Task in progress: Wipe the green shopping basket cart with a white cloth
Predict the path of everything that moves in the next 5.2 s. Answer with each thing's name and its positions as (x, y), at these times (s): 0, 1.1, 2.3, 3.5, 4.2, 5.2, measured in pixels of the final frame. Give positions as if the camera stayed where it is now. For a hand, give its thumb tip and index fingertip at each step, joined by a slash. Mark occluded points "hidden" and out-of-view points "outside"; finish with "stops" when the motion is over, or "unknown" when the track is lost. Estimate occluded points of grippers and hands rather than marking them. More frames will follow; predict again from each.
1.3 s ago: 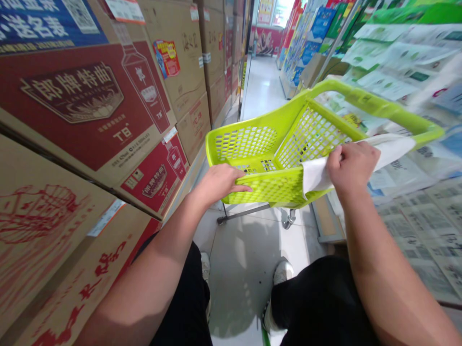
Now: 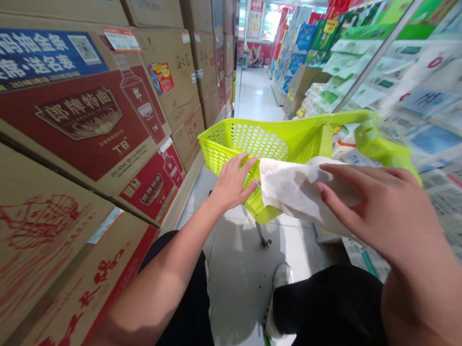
green shopping cart: (292, 156) (301, 158) (300, 148) (298, 164) (280, 165) (267, 164)
white cloth: (303, 190) (273, 209) (318, 200) (436, 280) (319, 199) (327, 182)
left hand: (260, 181)/(258, 159) (230, 152)/(233, 153) (290, 165)/(289, 150) (285, 233)/(284, 197) (256, 183)/(257, 188) (242, 181)/(251, 173)
right hand: (324, 188)/(318, 169) (314, 194)/(304, 216) (370, 142)/(368, 134) outside/(384, 265) (279, 197)/(304, 213) (316, 165)/(299, 154)

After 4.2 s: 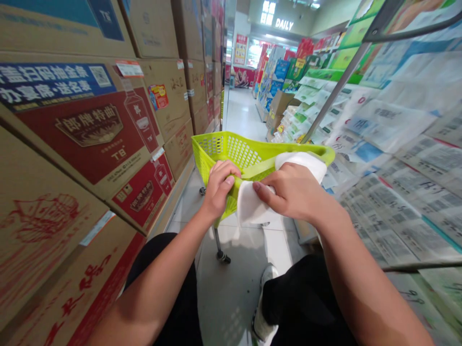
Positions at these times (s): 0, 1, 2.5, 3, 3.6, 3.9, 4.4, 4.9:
green shopping cart: (253, 165) (246, 167) (233, 176) (242, 171) (249, 169) stops
white cloth: (278, 187) (285, 177) (281, 193) (275, 184) (286, 187) (285, 174) (288, 188) (285, 180)
left hand: (236, 176)/(239, 183) (228, 179)/(235, 174) (200, 165)/(214, 166) (230, 170)/(219, 182) (235, 170)/(222, 183) (234, 168)/(221, 182) (233, 171)/(221, 183) (227, 167)/(219, 176)
right hand: (252, 186)/(271, 200) (275, 165)/(269, 160) (270, 161)/(283, 181) (279, 173)/(282, 161) (288, 161)/(298, 184) (295, 171)/(296, 177) (297, 166)/(302, 185) (300, 178)/(297, 181)

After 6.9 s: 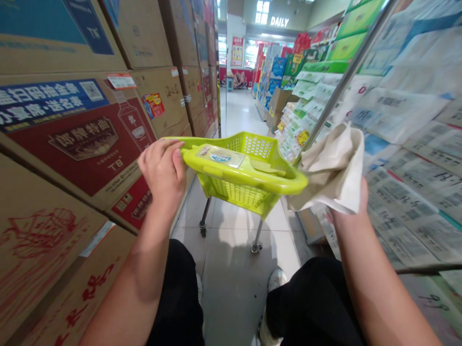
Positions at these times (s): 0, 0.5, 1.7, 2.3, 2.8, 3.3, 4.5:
green shopping cart: (238, 171) (237, 163) hidden (286, 207) (284, 208) stops
white cloth: (331, 171) (307, 177) (290, 194) (303, 200) (320, 230) (309, 222) (306, 204)
left hand: (181, 155)/(188, 146) (276, 188)/(266, 177) unknown
right hand: (351, 159)/(343, 155) (331, 155)/(314, 152) (299, 183)/(297, 171) (320, 172)/(303, 170) (374, 166)/(357, 144) (299, 156)/(286, 155) (339, 155)/(326, 154)

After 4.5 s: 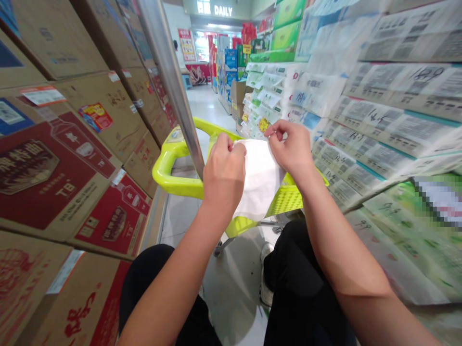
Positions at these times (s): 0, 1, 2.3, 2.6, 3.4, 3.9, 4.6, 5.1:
green shopping cart: (231, 187) (231, 187) (226, 166) (224, 167) (213, 162) (202, 160) (207, 160) (204, 158)
white cloth: (256, 178) (263, 188) (251, 187) (258, 189) (235, 183) (225, 174) (227, 177) (241, 173)
left hand: (236, 155)/(244, 156) (231, 148)/(235, 153) (193, 164)/(179, 135) (186, 164)/(168, 133) (175, 160)/(151, 134) (169, 158)/(143, 133) (174, 157)/(153, 134) (175, 156)/(156, 132)
right hand: (271, 134)/(264, 134) (273, 159)/(279, 160) (224, 173)/(231, 177) (229, 179)/(238, 180) (199, 173)/(207, 170) (208, 165)/(213, 170) (202, 159)/(206, 170) (224, 160)/(229, 169)

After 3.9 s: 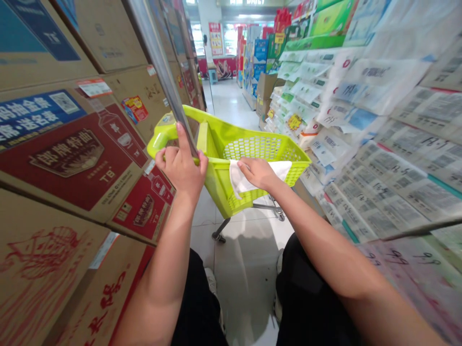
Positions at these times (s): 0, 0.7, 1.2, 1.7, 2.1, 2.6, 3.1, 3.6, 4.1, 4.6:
white cloth: (254, 176) (256, 179) (270, 175) (244, 176) (282, 173) (292, 171) (263, 176) (279, 173) (244, 180) (273, 173)
left hand: (200, 154)/(178, 127) (205, 154)/(188, 128) (207, 153)/(191, 126) (212, 153)/(194, 127) (208, 152)/(190, 125) (211, 153)/(193, 126) (211, 155)/(194, 128) (209, 154)/(190, 128) (203, 159)/(180, 132) (210, 156)/(192, 129)
right hand: (238, 164)/(240, 169) (232, 158)/(234, 169) (253, 160)/(257, 169) (224, 159)/(226, 166) (269, 160)/(269, 165) (274, 156)/(273, 165) (249, 158)/(254, 165) (273, 156)/(279, 165) (236, 168)/(244, 171) (267, 157)/(268, 167)

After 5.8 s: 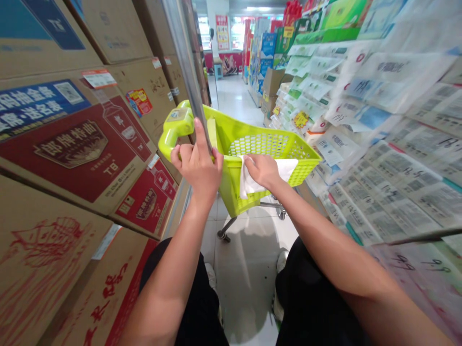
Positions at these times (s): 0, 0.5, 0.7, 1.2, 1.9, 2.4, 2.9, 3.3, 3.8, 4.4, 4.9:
white cloth: (262, 175) (286, 173) (285, 173) (252, 174) (259, 172) (273, 172) (247, 174) (272, 172) (262, 173) (286, 171) (242, 174)
right hand: (245, 157)/(246, 165) (270, 158)/(280, 164) (268, 158)/(279, 166) (233, 154)/(243, 168) (247, 151)/(248, 165) (260, 156)/(266, 167) (227, 152)/(232, 163) (260, 153)/(266, 164) (244, 151)/(251, 165) (279, 153)/(281, 159) (227, 155)/(231, 163)

